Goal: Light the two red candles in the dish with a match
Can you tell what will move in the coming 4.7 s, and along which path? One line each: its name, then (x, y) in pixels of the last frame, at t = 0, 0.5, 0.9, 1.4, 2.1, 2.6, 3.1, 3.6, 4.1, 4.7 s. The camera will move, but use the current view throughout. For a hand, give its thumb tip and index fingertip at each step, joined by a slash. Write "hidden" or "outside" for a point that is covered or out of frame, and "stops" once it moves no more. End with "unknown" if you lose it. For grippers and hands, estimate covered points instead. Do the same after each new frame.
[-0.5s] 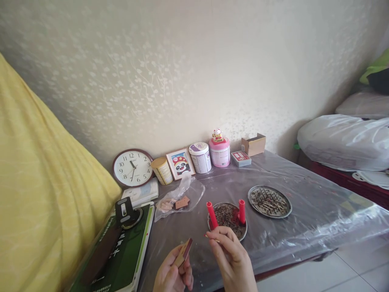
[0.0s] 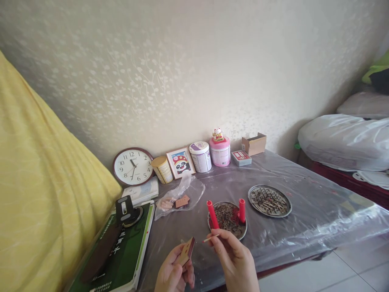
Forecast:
wooden match: (210, 238) (202, 251) (201, 255) (207, 235) (208, 233) (208, 233) (208, 234) (208, 234) (208, 228) (219, 209)
flat brown matchbox striker: (186, 252) (188, 253) (187, 253) (176, 251) (161, 242) stops
left hand: (177, 263)/(188, 246) (180, 264)/(190, 245) (182, 264)/(191, 246) (169, 267)/(179, 250) (155, 245)/(163, 234) (156, 245)/(163, 236) (156, 244)/(164, 236) (157, 245)/(164, 237) (157, 244)/(164, 235) (157, 244)/(162, 238)
right hand: (212, 238)/(209, 235) (207, 254)/(202, 253) (207, 259)/(203, 262) (210, 234)/(208, 238) (215, 229)/(214, 241) (214, 229)/(213, 240) (214, 229)/(213, 239) (214, 229)/(214, 240) (214, 222)/(213, 233) (229, 207)/(226, 213)

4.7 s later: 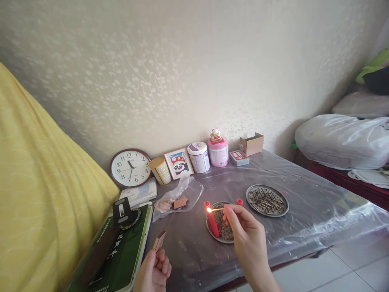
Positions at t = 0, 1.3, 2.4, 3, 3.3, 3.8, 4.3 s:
wooden match: (216, 209) (213, 202) (214, 202) (242, 195) (251, 198) (247, 201) (246, 202)
left hand: (155, 246)/(160, 240) (152, 247)/(158, 245) (153, 247)/(158, 249) (156, 245)/(161, 238) (155, 246)/(161, 241) stops
right hand: (226, 208)/(224, 213) (221, 205)/(220, 207) (222, 204)/(220, 206) (251, 198)/(250, 199) (259, 201)/(257, 203) (253, 202)/(252, 206) (253, 201)/(251, 206)

